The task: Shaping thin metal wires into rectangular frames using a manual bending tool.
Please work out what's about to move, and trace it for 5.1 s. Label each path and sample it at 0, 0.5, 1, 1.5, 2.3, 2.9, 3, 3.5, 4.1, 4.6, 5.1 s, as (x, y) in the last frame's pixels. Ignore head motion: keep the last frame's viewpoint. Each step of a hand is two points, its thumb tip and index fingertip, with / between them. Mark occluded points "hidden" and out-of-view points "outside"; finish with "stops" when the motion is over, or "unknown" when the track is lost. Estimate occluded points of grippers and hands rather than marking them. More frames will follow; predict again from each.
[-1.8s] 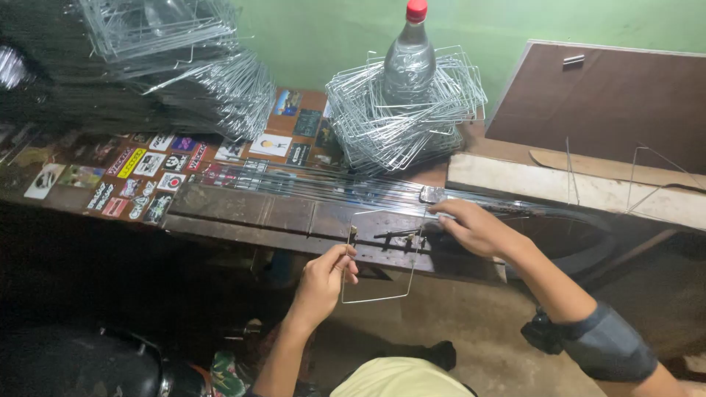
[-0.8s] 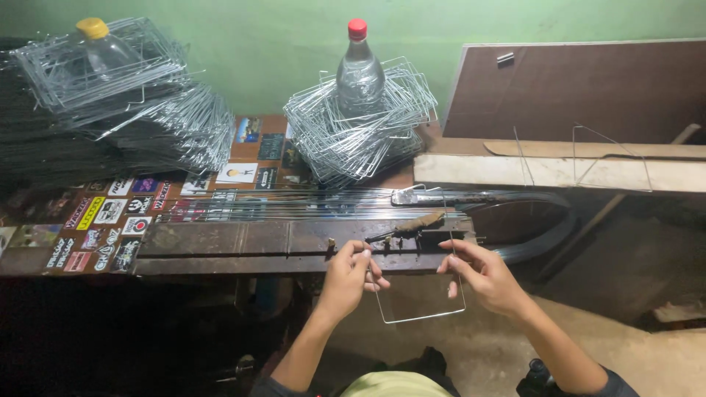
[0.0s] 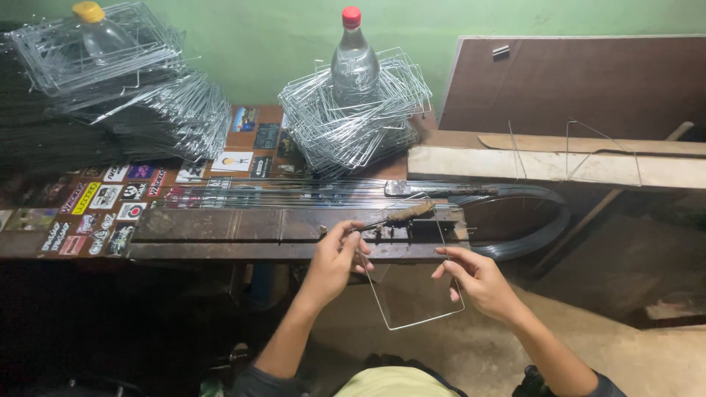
rectangular wire frame: (406, 267) (421, 270) (442, 264) (453, 257) (454, 255) (454, 257) (454, 259) (446, 270) (438, 248) (408, 237) (381, 236)
left hand: (356, 234)/(363, 226) (368, 227)/(378, 218) (396, 232)/(405, 214) (402, 238)/(411, 226) (413, 229)/(420, 217) (409, 236)/(421, 225) (407, 236)/(417, 228) (396, 241)/(405, 233) (388, 226)/(394, 222) (349, 213)/(359, 207) (325, 210)/(336, 207)
right hand: (448, 265)/(436, 252) (467, 262)/(452, 250) (487, 256)/(470, 246) (498, 253)/(479, 239) (498, 250)/(479, 239) (499, 258)/(479, 246) (499, 258)/(479, 247) (500, 280)/(486, 277) (485, 253)/(472, 246) (459, 249)/(451, 245) (430, 248)/(420, 242)

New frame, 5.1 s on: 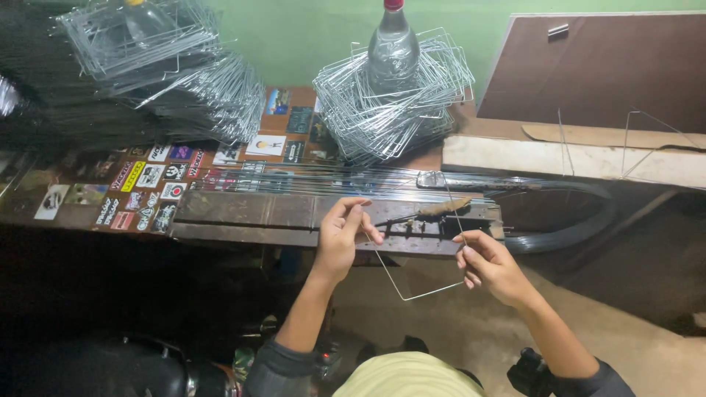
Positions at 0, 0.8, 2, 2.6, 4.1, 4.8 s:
rectangular wire frame: (415, 236) (410, 244) (413, 275) (403, 270) (406, 224) (407, 232)
left hand: (359, 207)/(370, 204) (357, 211)/(372, 207) (379, 232)/(391, 236) (356, 229)/(367, 227) (361, 225)/(367, 207) (360, 228)/(357, 200)
right hand: (466, 251)/(455, 243) (455, 251)/(442, 243) (439, 271)/(426, 258) (446, 274)/(435, 261) (450, 250)/(443, 228) (454, 250)/(442, 225)

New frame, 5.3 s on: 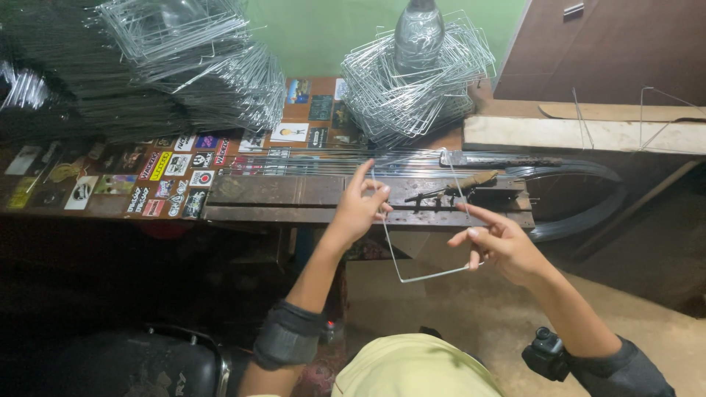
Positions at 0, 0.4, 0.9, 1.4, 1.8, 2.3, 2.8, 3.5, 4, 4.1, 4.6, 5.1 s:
rectangular wire frame: (426, 218) (414, 239) (417, 233) (428, 230) (433, 220) (439, 230) (443, 232) (449, 222) (444, 226) (445, 232) (446, 236) (449, 253)
left hand: (387, 189)/(372, 161) (384, 185)/(380, 191) (384, 180)/(383, 190) (382, 187)/(386, 198) (371, 185)/(375, 195) (385, 200)/(394, 207) (389, 211)/(400, 215) (390, 207)/(396, 185) (388, 209)/(399, 195) (391, 210)/(403, 198) (396, 222)/(412, 209) (399, 229)/(415, 211)
right hand: (473, 233)/(460, 205) (460, 253)/(446, 227) (462, 251)/(450, 223) (476, 231)/(466, 213) (506, 211)/(493, 216) (497, 221)/(482, 226) (501, 223)/(486, 228) (515, 218)/(497, 219) (510, 226)/(491, 227) (507, 227)/(488, 228) (502, 229)/(489, 237) (504, 258)/(493, 263)

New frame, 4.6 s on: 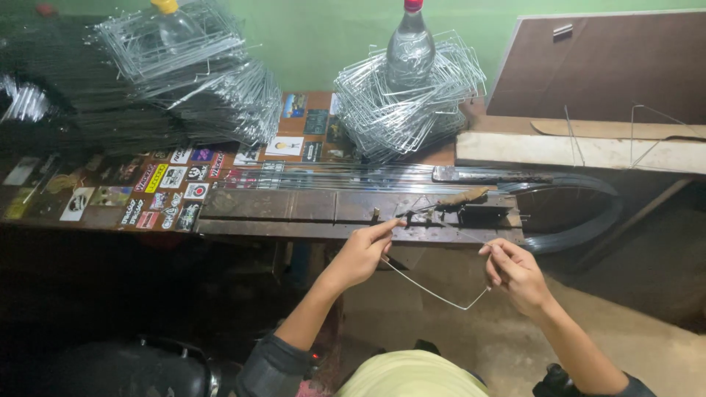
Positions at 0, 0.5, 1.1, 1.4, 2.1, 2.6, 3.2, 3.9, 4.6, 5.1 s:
rectangular wire frame: (439, 254) (441, 271) (444, 238) (447, 236) (440, 239) (440, 243) (420, 213) (424, 235) (428, 229) (432, 228)
left hand: (388, 239)/(405, 226) (391, 247)/(407, 228) (399, 226)/(402, 198) (400, 231)/(405, 202) (398, 217)/(406, 197) (393, 220)/(398, 205) (376, 210)/(381, 192) (377, 194)/(384, 200) (380, 200)/(381, 213) (375, 196)/(372, 217)
right hand: (496, 248)/(482, 255) (497, 277)/(486, 282) (489, 251)/(481, 252) (491, 251)/(486, 256) (475, 246)/(468, 250) (497, 227)/(485, 235) (464, 241)/(453, 225) (478, 239)/(470, 223) (488, 235)/(472, 231) (496, 231)/(481, 229)

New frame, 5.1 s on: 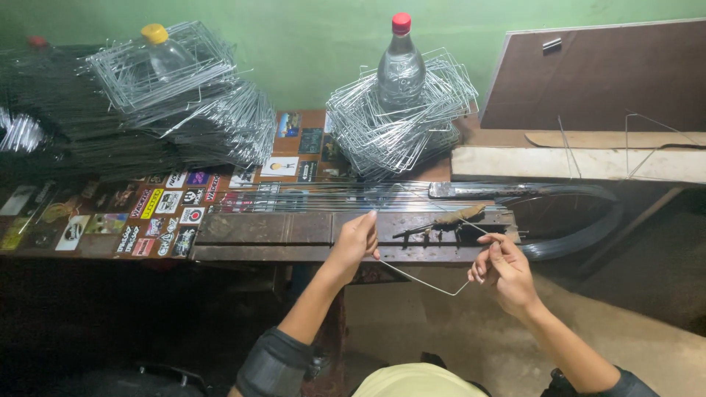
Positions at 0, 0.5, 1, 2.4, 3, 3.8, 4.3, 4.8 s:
rectangular wire frame: (430, 243) (422, 258) (424, 247) (431, 100) (414, 66) hidden hidden hidden
left hand: (372, 212)/(370, 234) (387, 228)/(373, 248) (368, 220)/(370, 233) (391, 157)/(352, 102) (385, 98)/(355, 78) (408, 191)/(392, 173) (413, 202)/(398, 186) (410, 203)/(399, 177)
right hand: (495, 243)/(480, 241) (478, 255)/(466, 257) (486, 254)/(475, 255) (509, 140)/(506, 105) (470, 80)/(466, 63) (496, 196)/(485, 198) (494, 196)/(479, 189) (527, 168)/(522, 157)

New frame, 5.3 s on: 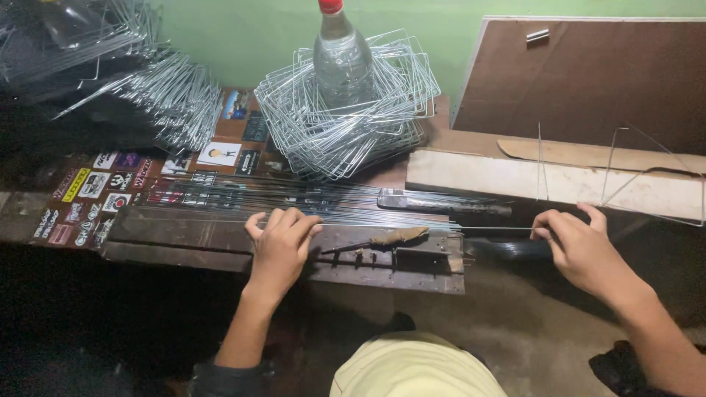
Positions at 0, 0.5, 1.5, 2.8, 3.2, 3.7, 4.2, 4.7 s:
bending tool with wrapped handle: (382, 239) (376, 239) (413, 214) (506, 251) (512, 244) (492, 248) (500, 232) (502, 225)
straight metal wire: (386, 225) (281, 268) (274, 282) (451, 258) (458, 254) (458, 256) (453, 257) (448, 256)
left hand: (319, 229)/(319, 222) (302, 273)/(302, 269) (295, 284)/(293, 281) (345, 245)/(348, 241) (362, 269)/(354, 239) (364, 280)/(354, 241) stops
right hand: (545, 231)/(538, 230) (432, 253)/(423, 236) (426, 228)/(409, 209) (529, 264)/(521, 257) (529, 257)/(531, 255) (503, 255)/(512, 257) (515, 251)/(510, 246) (509, 244)/(500, 221)

